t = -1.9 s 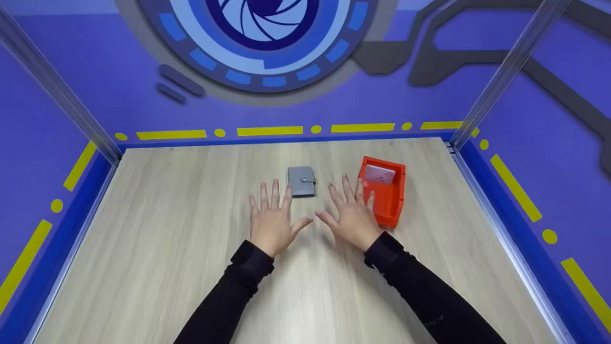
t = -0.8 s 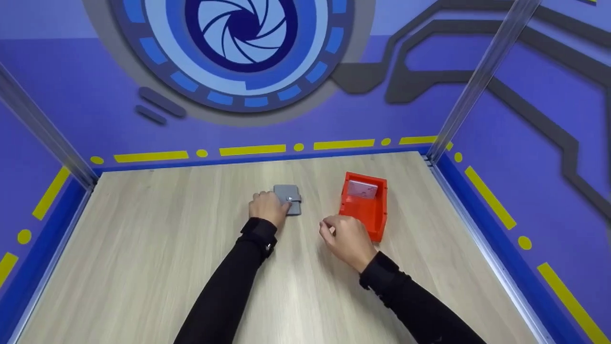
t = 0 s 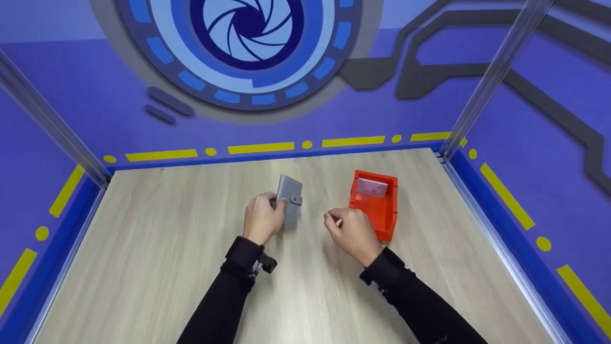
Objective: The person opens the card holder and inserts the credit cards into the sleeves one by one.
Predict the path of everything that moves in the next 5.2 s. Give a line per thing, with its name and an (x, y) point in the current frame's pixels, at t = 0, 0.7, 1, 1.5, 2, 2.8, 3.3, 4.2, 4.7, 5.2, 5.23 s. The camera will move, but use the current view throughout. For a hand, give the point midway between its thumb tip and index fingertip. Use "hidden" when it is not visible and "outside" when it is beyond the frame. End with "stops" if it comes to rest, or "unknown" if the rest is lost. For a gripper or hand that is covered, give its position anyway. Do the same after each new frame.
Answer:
gray card holder: (289, 198) (302, 208) (302, 206) (308, 204) (299, 206) (307, 210) (309, 216) (315, 215) (311, 219) (307, 215) (306, 214)
left hand: (286, 203) (302, 221) (304, 222) (310, 221) (297, 219) (300, 219) (299, 220) (309, 228) (310, 233) (292, 226) (291, 225)
right hand: (328, 221) (311, 218) (312, 216) (316, 215) (327, 209) (322, 211) (321, 219) (324, 219) (320, 224) (325, 221) (325, 221)

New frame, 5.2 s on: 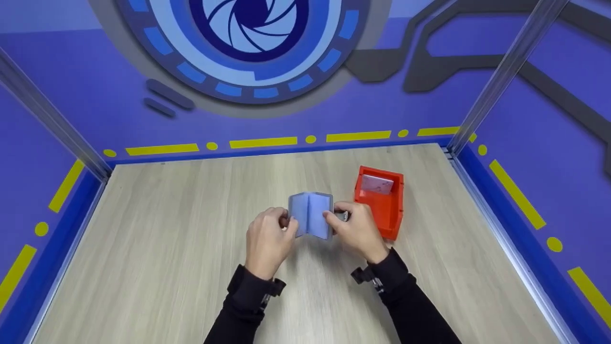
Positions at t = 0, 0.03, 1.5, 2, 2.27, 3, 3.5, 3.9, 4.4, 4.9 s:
gray card holder: (310, 214) (310, 214) (303, 245) stops
left hand: (295, 224) (294, 224) (279, 249) (278, 252) (278, 252) (280, 251) (280, 248) (280, 247) (279, 246) (283, 252)
right hand: (329, 220) (329, 219) (325, 238) (324, 234) (324, 232) (320, 228) (310, 229) (299, 229) (291, 232) (307, 219)

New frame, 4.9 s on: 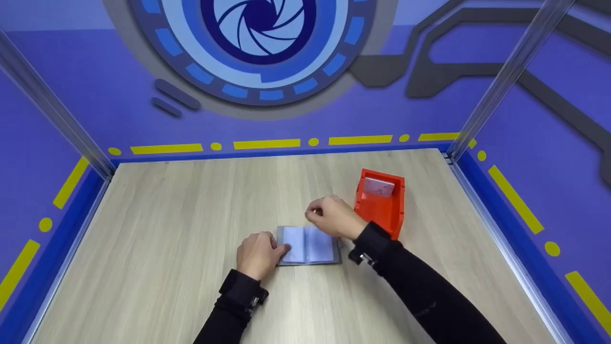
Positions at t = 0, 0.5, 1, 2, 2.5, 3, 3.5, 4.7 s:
pink patterned credit card: (379, 187) (379, 187) (379, 187) (379, 185) (383, 173) (334, 203) (313, 233) (317, 238)
right hand: (310, 220) (362, 190) (394, 185) (395, 182) (398, 175) (350, 208) (327, 237) (334, 248)

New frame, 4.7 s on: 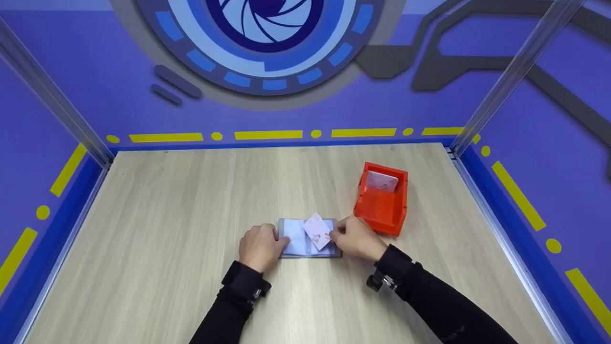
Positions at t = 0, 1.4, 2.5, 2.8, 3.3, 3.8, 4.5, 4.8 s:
pink patterned credit card: (319, 231) (319, 232) (308, 233) (305, 233) (301, 234) stops
right hand: (335, 241) (340, 242) (327, 245) (327, 246) (321, 247) (317, 249) (313, 253) (321, 236)

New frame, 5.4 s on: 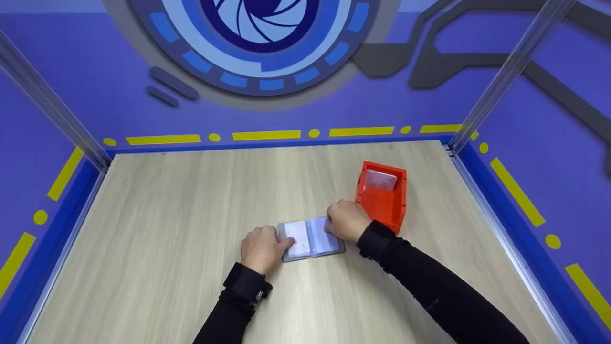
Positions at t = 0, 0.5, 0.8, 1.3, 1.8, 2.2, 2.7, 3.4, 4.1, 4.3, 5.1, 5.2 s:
right hand: (331, 228) (333, 226) (332, 226) (323, 220) (317, 222) (307, 223) (300, 231) (330, 191) (397, 181) (400, 180) stops

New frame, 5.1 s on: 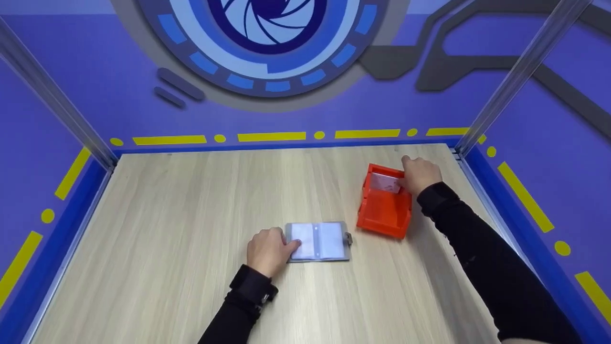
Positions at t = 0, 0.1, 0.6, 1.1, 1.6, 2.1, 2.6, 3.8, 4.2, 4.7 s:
pink patterned credit card: (386, 183) (386, 183) (391, 178) (392, 160) (343, 188) (327, 232) (322, 234) (310, 239) stops
right hand: (405, 179) (405, 179) (409, 177) (407, 172) (360, 206) (343, 245) (338, 249) (329, 257) stops

